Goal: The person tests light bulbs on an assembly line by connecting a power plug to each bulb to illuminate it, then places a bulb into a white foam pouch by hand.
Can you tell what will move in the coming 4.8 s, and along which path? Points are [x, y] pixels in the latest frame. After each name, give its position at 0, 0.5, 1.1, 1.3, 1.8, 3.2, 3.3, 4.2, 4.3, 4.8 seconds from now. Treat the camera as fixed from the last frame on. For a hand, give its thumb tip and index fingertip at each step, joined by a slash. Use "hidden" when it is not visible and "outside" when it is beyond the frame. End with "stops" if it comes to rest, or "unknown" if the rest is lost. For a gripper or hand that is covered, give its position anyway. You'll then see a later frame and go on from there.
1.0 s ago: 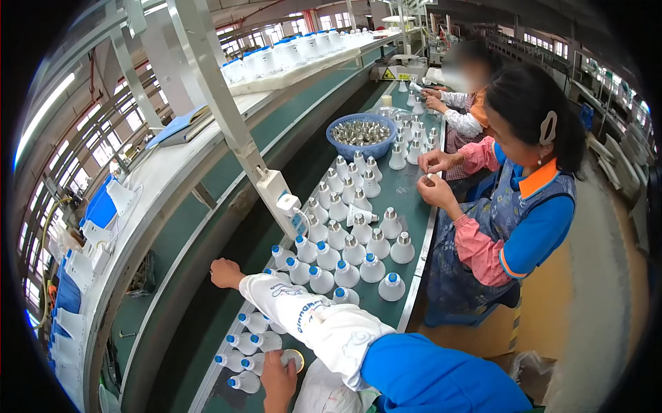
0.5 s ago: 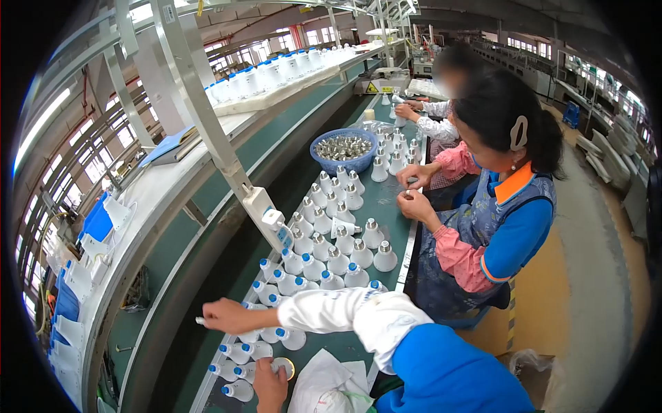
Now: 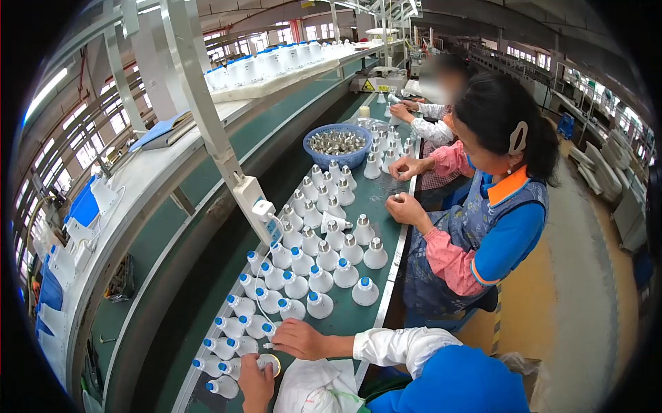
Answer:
white power cable with plug: [269, 345] [276, 337] [275, 338] [274, 339] [273, 340] [276, 340] [276, 341] [203, 288] [209, 304] hidden
left hand: [271, 367]/[258, 358] [270, 366]/[258, 357] [269, 366]/[257, 358] [270, 366]/[258, 357] [269, 366]/[257, 357] [268, 377]/[246, 360] [268, 375]/[246, 357] [248, 404]/[233, 394] outside outside
right hand: [277, 349]/[275, 341] [283, 342]/[283, 336] [282, 344]/[283, 339] [282, 345]/[283, 339] [282, 345]/[283, 340] [281, 344]/[283, 340] [283, 344]/[283, 340] [202, 296]/[210, 294] [208, 307]/[214, 295] outside

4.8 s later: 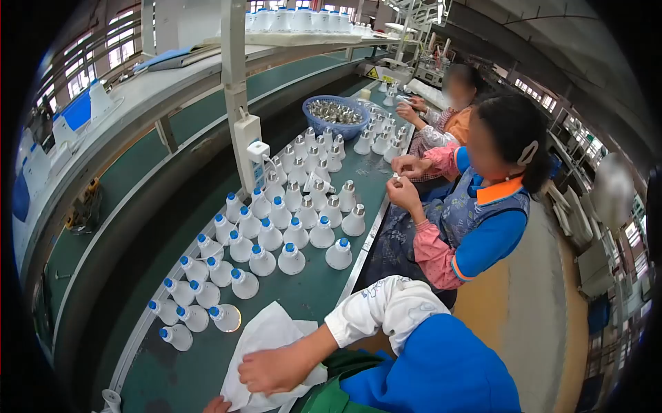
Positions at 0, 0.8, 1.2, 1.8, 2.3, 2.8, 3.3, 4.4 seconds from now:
white foam pouch with red print: [271, 351] [254, 362] [266, 371] [269, 366] [269, 365] [266, 369] stops
left hand: [229, 410]/[225, 400] outside/[249, 407] outside outside outside outside/[232, 406] [220, 407]/[227, 404] [187, 376]/[181, 368]
right hand: [271, 396]/[262, 387] [276, 411]/[267, 411] outside/[231, 404] [246, 409]/[222, 392] [246, 398]/[230, 393] [238, 399]/[232, 395] [246, 407]/[235, 395] [222, 386]/[224, 383]

